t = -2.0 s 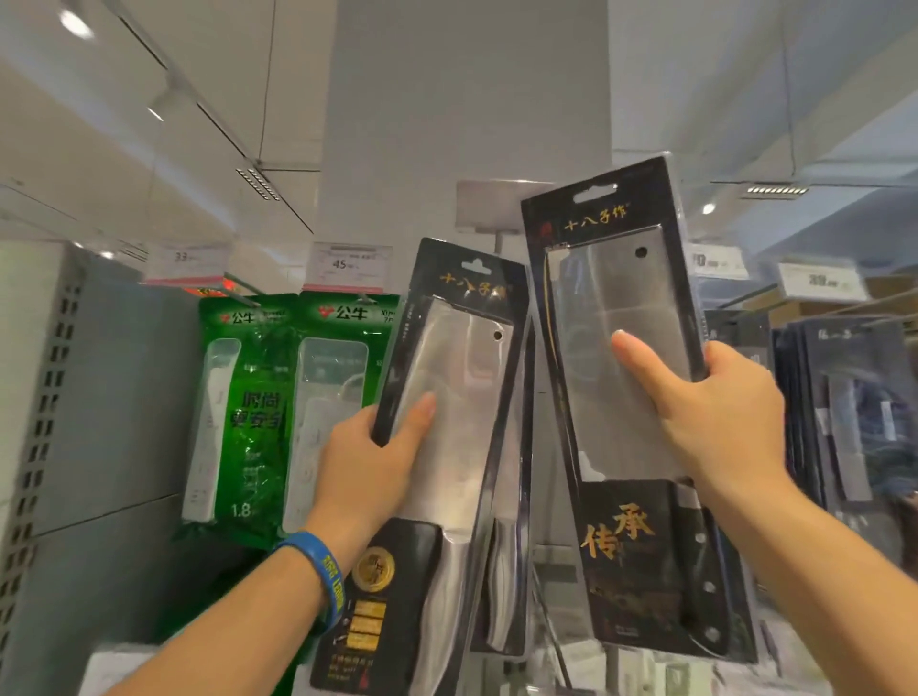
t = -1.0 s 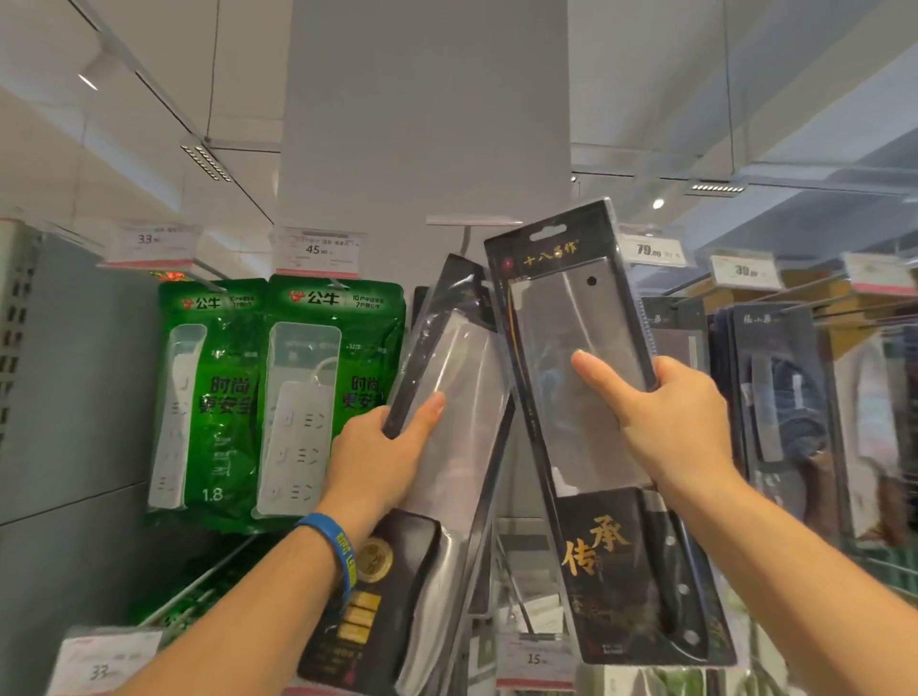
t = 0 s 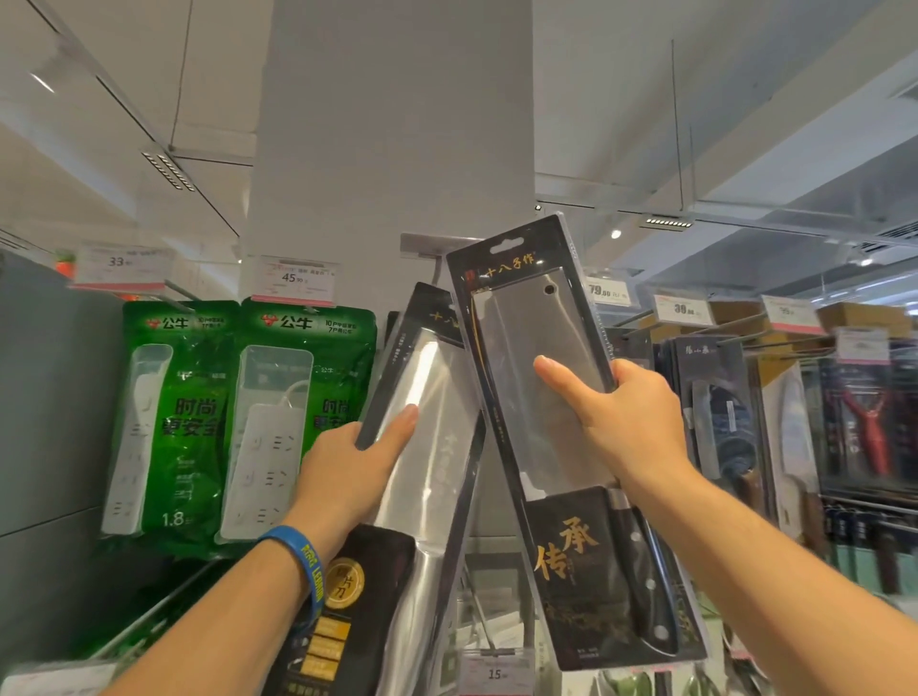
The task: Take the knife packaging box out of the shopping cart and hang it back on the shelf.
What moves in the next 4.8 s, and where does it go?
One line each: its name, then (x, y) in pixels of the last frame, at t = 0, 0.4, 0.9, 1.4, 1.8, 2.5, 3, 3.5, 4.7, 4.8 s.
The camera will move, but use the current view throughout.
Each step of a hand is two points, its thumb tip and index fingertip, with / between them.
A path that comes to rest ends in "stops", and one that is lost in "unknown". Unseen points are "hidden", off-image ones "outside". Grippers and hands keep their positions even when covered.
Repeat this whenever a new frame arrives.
packaged steel-handled cleaver with round gold seal: (397, 502) (395, 506) (373, 493) (388, 489) (394, 500) (411, 481) stops
packaged black-handled cleaver with gold characters: (567, 438) (578, 464) (546, 455) (554, 454) (548, 459) (560, 496) (564, 501) (554, 478) (631, 504) (638, 507)
hinged red-edged price tag marked 89: (445, 245) (445, 245) (445, 245) (445, 245) (445, 245) (445, 245) (451, 274) (452, 275) (442, 264) (442, 264)
left hand: (414, 410)/(373, 418) (409, 413)/(389, 443) (375, 405)/(370, 442) (391, 406)/(383, 434) (400, 404)/(390, 439) (418, 331)/(383, 280) (426, 293)/(438, 261) (432, 294)/(435, 269) (564, 315)/(566, 287) (559, 306)/(561, 278)
right hand: (544, 360)/(586, 383) (556, 376)/(621, 415) (529, 379)/(583, 421) (537, 380)/(590, 425) (526, 379)/(585, 403) (549, 420)/(618, 471) (559, 430)/(621, 477) (551, 417)/(601, 458) (633, 444)/(637, 484) (644, 441)/(652, 494)

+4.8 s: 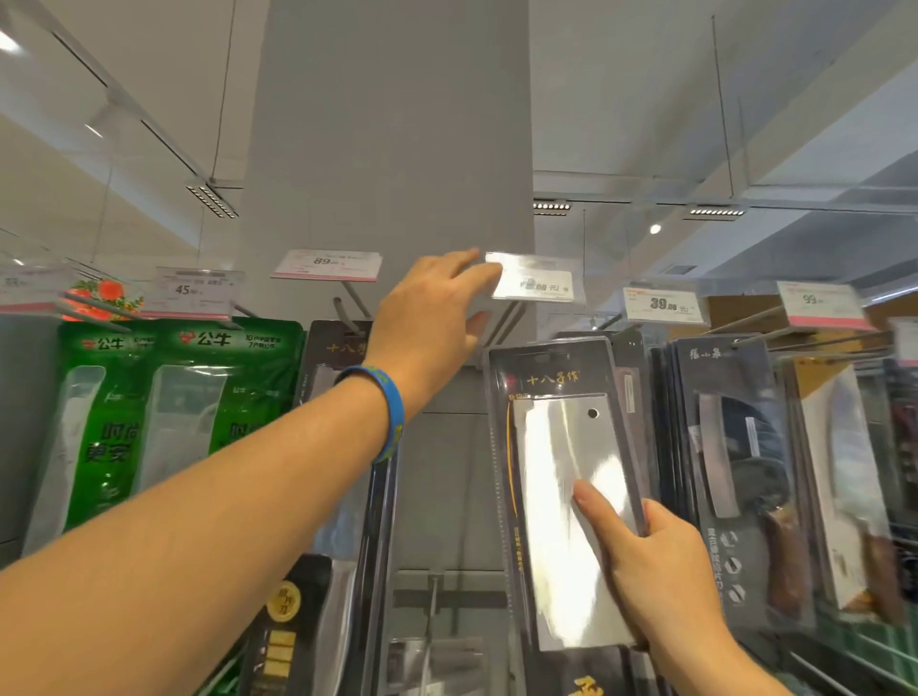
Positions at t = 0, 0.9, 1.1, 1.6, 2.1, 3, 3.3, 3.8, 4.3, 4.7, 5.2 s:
packaged black-handled cleaver with gold characters: (581, 567) (570, 573) (576, 525) (554, 517) (572, 524) (557, 523) (567, 507) (571, 508) (567, 505) (527, 503) (498, 463)
left hand: (482, 306)/(486, 273) (514, 287)/(523, 273) (512, 289)/(520, 272) (512, 292)/(522, 272) (517, 279)/(521, 263) (519, 269)/(522, 252) (522, 271)/(525, 256) (514, 282)/(521, 261) (519, 283)/(527, 267) (510, 303)/(525, 270) (500, 559)/(510, 526)
right hand: (581, 480)/(614, 546) (560, 478)/(596, 538) (566, 437)/(599, 494) (531, 421)/(559, 466) (556, 443)/(578, 491) (524, 419)/(579, 480) (561, 404)/(569, 440) (560, 411)/(565, 454) (551, 403)/(581, 431) (519, 410)/(560, 437) (617, 557)/(611, 598)

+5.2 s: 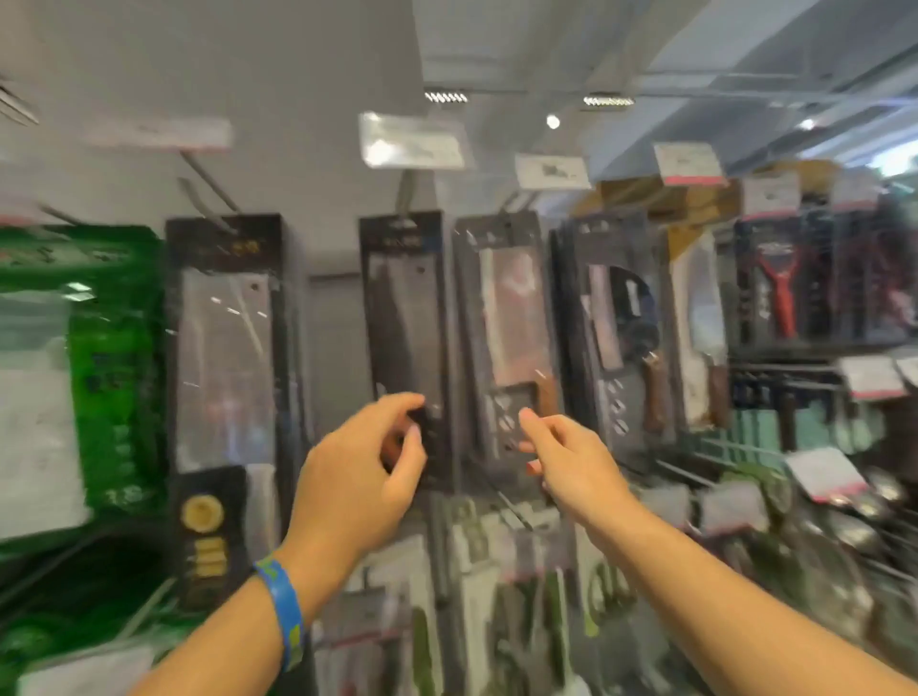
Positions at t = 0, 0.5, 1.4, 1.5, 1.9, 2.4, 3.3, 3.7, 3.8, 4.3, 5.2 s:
left hand: (418, 430)/(425, 401) outside unknown

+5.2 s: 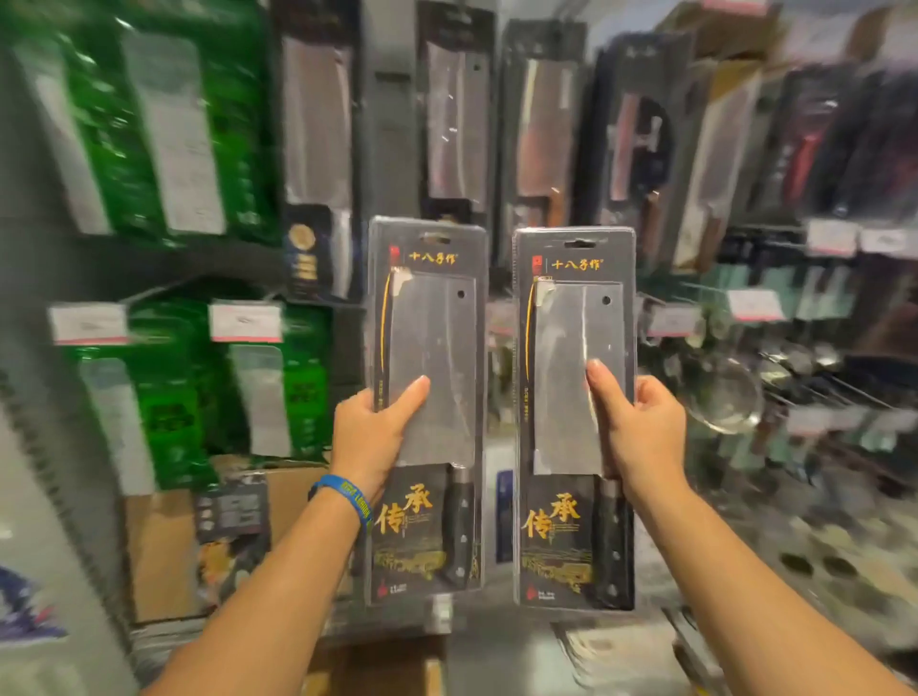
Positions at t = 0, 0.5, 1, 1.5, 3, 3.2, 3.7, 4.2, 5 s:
packaged black-handled cleaver with gold characters: (425, 409) (388, 268) (441, 182) (447, 125) (440, 135) (438, 139) (445, 127) (432, 126) (430, 140)
packaged black-handled cleaver with gold characters: (577, 416) (541, 272) (570, 152) (582, 89) (572, 122) (574, 125) (574, 138) (566, 132) (552, 173)
left hand: (428, 382)/(417, 408) (383, 212)/(371, 259) (412, 127)/(395, 191) (421, 75)/(396, 141) (438, 89)/(398, 144) (446, 92)/(406, 144) (436, 75)/(407, 138) (427, 73)/(406, 138) (435, 95)/(421, 163)
right hand: (598, 361)/(615, 413) (559, 199)/(586, 255) (575, 70)/(610, 130) (591, 10)/(621, 82) (579, 25)/(606, 96) (577, 23)/(598, 93) (579, 42)/(597, 108) (570, 34)/(593, 107) (553, 85)/(584, 147)

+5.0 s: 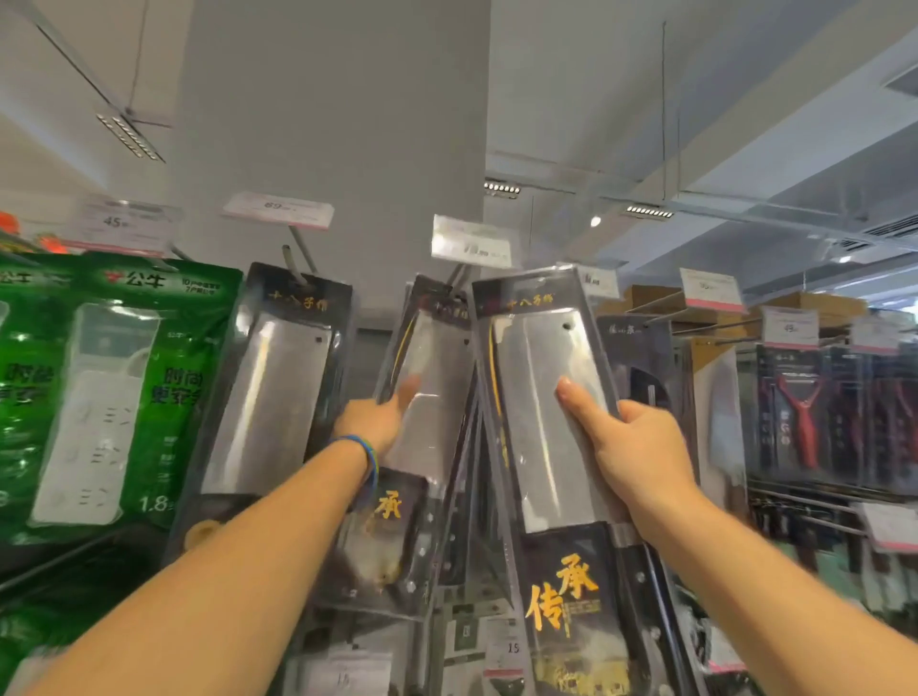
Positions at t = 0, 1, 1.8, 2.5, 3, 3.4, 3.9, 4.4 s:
packaged black-handled cleaver with gold characters: (571, 481) (505, 468) (474, 460) (482, 452) (477, 508) (483, 440) (493, 452) (493, 458)
left hand: (420, 369)/(398, 434) (453, 213)/(460, 210) (458, 217)/(461, 215) (455, 222)/(459, 212) (460, 223)/(460, 213) (452, 224)/(457, 209) (454, 227)/(458, 211) (454, 232)/(459, 217)
right hand: (561, 380)/(599, 439) (506, 388)/(562, 445) (475, 378)/(514, 432) (500, 371)/(539, 431) (490, 421)/(533, 478) (499, 364)/(533, 423) (504, 371)/(535, 430) (493, 369)/(532, 430)

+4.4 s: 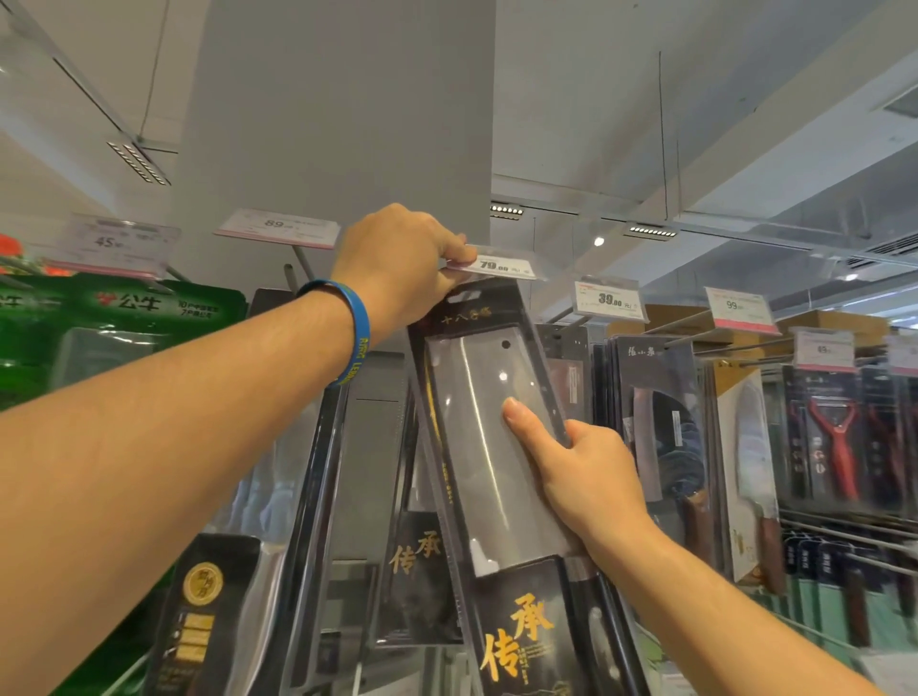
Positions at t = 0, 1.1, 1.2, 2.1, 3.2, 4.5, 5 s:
packaged steel-handled cleaver with round gold seal: (251, 502) (251, 502) (251, 502) (251, 502) (247, 488) stops
packaged black-handled cleaver with gold characters: (516, 502) (468, 488) (458, 480) (478, 471) stops
left hand: (468, 251)/(472, 235) (462, 243)/(474, 244) (461, 246)/(466, 252) (427, 375)/(417, 323) (334, 463)/(246, 359) (179, 351)/(238, 396) (187, 332)/(252, 390)
right hand: (513, 399)/(555, 466) (474, 399)/(499, 432) (468, 402)/(500, 427) (473, 407)/(478, 409) (292, 399)/(298, 400) (336, 389)/(332, 382) (346, 388)/(353, 374)

